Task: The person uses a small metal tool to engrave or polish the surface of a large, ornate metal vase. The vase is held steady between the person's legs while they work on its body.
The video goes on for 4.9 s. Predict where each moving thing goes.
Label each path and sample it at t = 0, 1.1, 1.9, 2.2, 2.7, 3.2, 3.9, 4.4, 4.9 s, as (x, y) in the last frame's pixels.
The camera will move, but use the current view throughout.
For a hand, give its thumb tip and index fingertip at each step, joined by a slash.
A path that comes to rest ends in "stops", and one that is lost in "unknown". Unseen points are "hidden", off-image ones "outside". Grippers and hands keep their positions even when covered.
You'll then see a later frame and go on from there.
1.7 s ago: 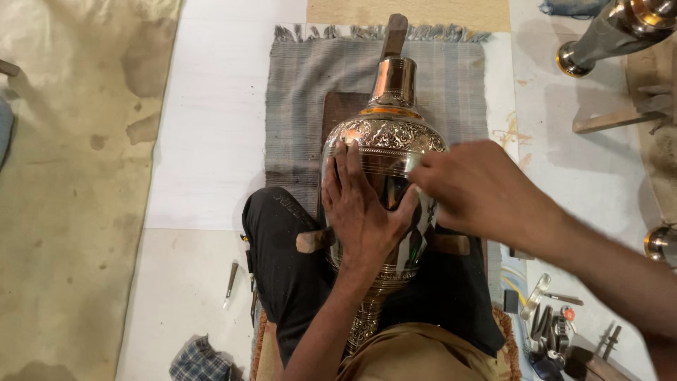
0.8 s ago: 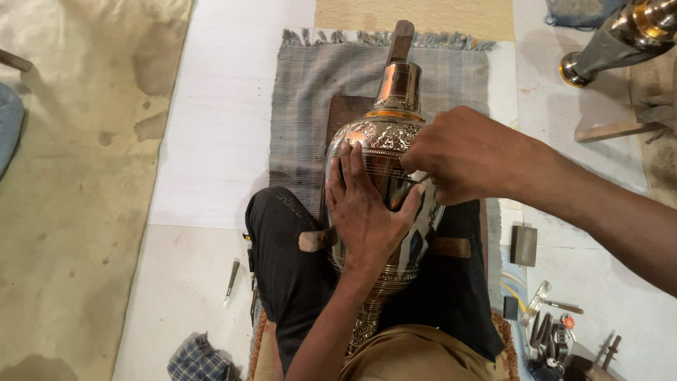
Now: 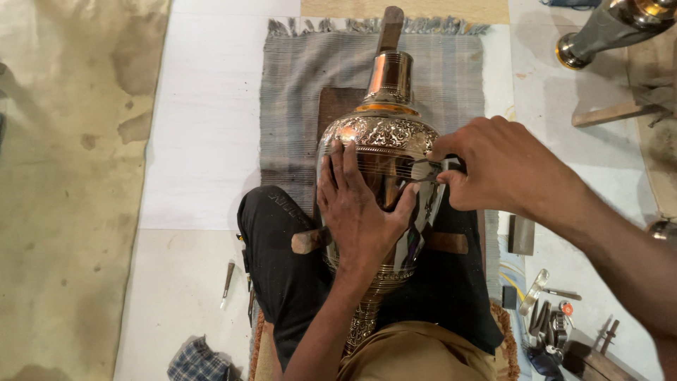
large ornate engraved metal vase: (381, 199) (375, 199) (364, 195) (362, 198) (363, 188) (369, 193) (361, 204) (355, 204) (354, 203)
small dark metal divider tool: (444, 171) (412, 177) (443, 190) (424, 187) (425, 192) (426, 195) (420, 190) (430, 185) (487, 192)
left hand: (412, 187)/(347, 143) (422, 195)/(350, 143) (422, 200)/(353, 146) (420, 204)/(348, 145) (403, 197)/(349, 144) (412, 205)/(345, 145) (370, 153)/(321, 120) (313, 126)/(327, 137) (304, 137)/(302, 139)
right hand: (450, 180)/(438, 161) (447, 169)/(452, 160) (428, 191)/(441, 181) (430, 199)/(442, 183) (413, 230)/(411, 219) (456, 181)/(481, 175) (424, 186)/(410, 180) (436, 183)/(429, 190) (489, 187)/(478, 196)

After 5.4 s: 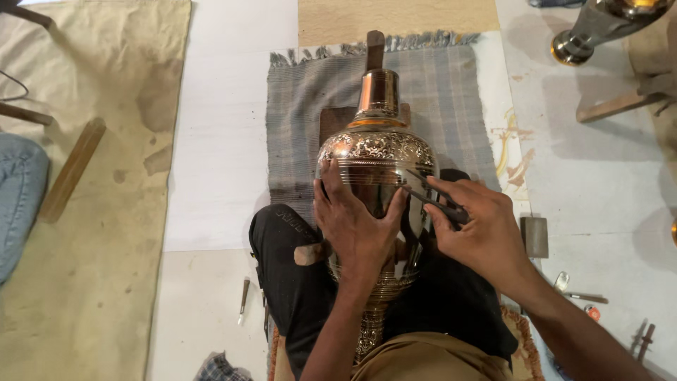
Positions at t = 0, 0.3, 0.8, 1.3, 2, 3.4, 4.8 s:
small dark metal divider tool: (437, 199) (432, 192) (388, 177) (387, 189) (416, 163) (432, 176) (418, 166)
left hand: (403, 192)/(331, 159) (405, 192)/(337, 160) (408, 189)/(339, 155) (409, 189)/(341, 153) (412, 185)/(343, 153) (412, 189)/(351, 157) (409, 190)/(348, 158)
right hand: (426, 209)/(425, 172) (428, 207)/(421, 173) (437, 194)/(409, 180) (430, 179)/(408, 176) (441, 169)/(420, 157) (440, 191)/(439, 173) (445, 174)/(429, 163)

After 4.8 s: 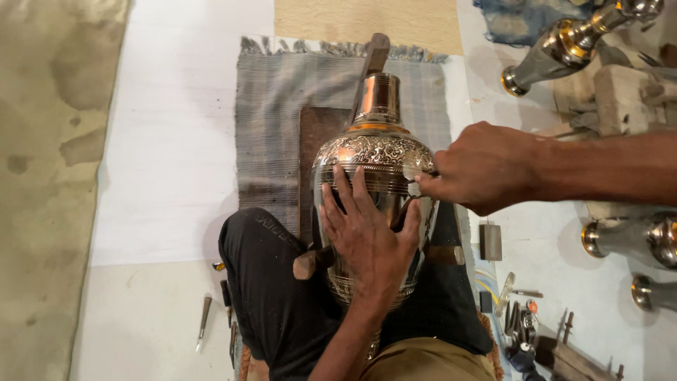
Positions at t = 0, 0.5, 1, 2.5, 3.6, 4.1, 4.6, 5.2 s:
large ornate engraved metal vase: (373, 215) (365, 215) (368, 221) (374, 222) (325, 218) (387, 223) (387, 224) (382, 222)
small dark metal divider tool: (421, 180) (443, 203) (430, 198) (408, 207) (446, 217) (474, 226) (451, 218) (428, 201)
left hand: (414, 204)/(355, 169) (415, 213)/(350, 173) (421, 221)/(355, 173) (413, 219)/(349, 173) (271, 149)/(293, 160) (405, 214)/(355, 165) (411, 208)/(350, 164) (411, 201)/(348, 160)
right hand: (448, 189)/(432, 178) (437, 216)/(442, 204) (432, 210)/(450, 199) (453, 214)/(436, 207) (447, 210)/(444, 219) (457, 236)/(467, 200) (444, 233)/(442, 200) (439, 202)/(426, 195)

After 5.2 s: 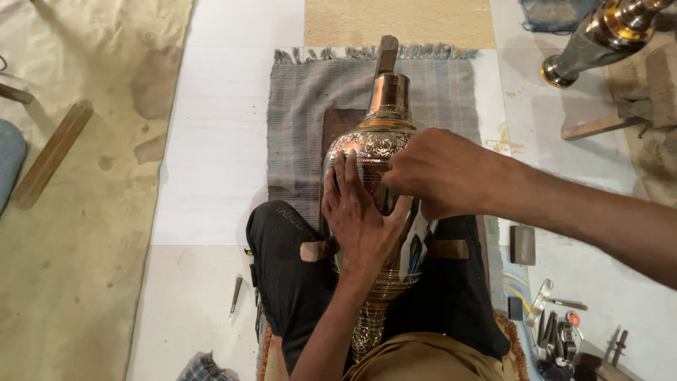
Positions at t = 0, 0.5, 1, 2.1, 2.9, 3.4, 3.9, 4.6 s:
small dark metal divider tool: (420, 191) (402, 178) (434, 183) (414, 185) (446, 188) (420, 186) (441, 196) (469, 207)
left hand: (411, 193)/(349, 154) (410, 194)/(348, 154) (408, 196)/(352, 154) (412, 202)/(357, 155) (417, 207)/(356, 157) (426, 218)/(359, 159) (422, 218)/(353, 162) (401, 222)/(350, 165)
right hand: (430, 192)/(417, 185) (431, 180)/(394, 171) (440, 196)/(432, 174) (436, 191)/(451, 174) (445, 203)/(446, 184) (419, 206)/(441, 191) (434, 226)/(447, 222) (454, 211)/(454, 189)

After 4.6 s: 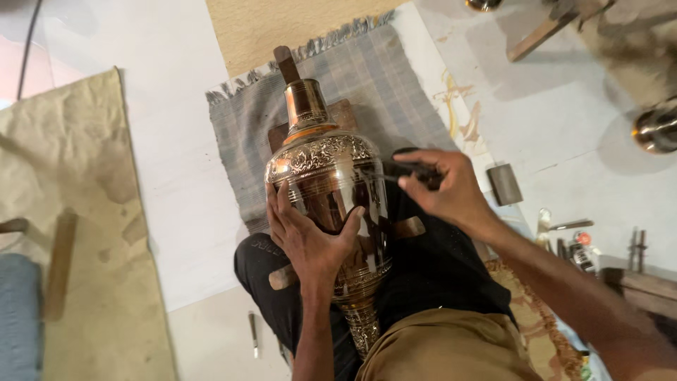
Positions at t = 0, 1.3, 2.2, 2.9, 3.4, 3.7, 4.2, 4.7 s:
small dark metal divider tool: (415, 174) (397, 175) (382, 191) (397, 191) (385, 205) (386, 190) (381, 216) hidden
left hand: (358, 212)/(283, 183) (371, 202)/(305, 184) (299, 188)/(266, 172) (279, 189)/(270, 166) (277, 184)/(268, 165) (278, 184)/(270, 165) (280, 187)/(272, 166) (284, 192)/(259, 168)
right hand: (401, 184)/(395, 161) (408, 185)/(389, 169) (401, 194)/(388, 181) (399, 201)/(388, 186) (389, 203)/(406, 221) (393, 206)/(397, 197) (412, 230)/(396, 219) (417, 203)/(413, 198)

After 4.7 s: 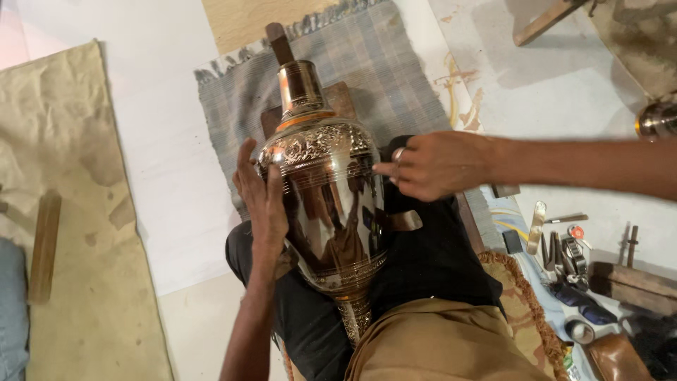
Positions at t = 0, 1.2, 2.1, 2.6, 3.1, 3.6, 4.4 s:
large ornate engraved metal vase: (326, 201) (330, 188) (331, 183) (333, 187) (334, 186) (332, 189) (341, 186)
small dark metal divider tool: hidden (380, 198) (391, 200) (396, 207) (386, 207) (385, 209) (371, 208)
left hand: (279, 168)/(254, 141) (367, 207)/(304, 181) (368, 207)/(307, 184) (372, 208)/(310, 186) (373, 208)/(310, 185) (373, 208)/(310, 185) (291, 139)/(283, 114)
right hand: (417, 182)/(413, 176) (385, 211)/(379, 192) (391, 215)/(384, 191) (392, 220)/(384, 191) (393, 222)/(384, 194) (391, 222)/(381, 196) (401, 199)/(404, 194)

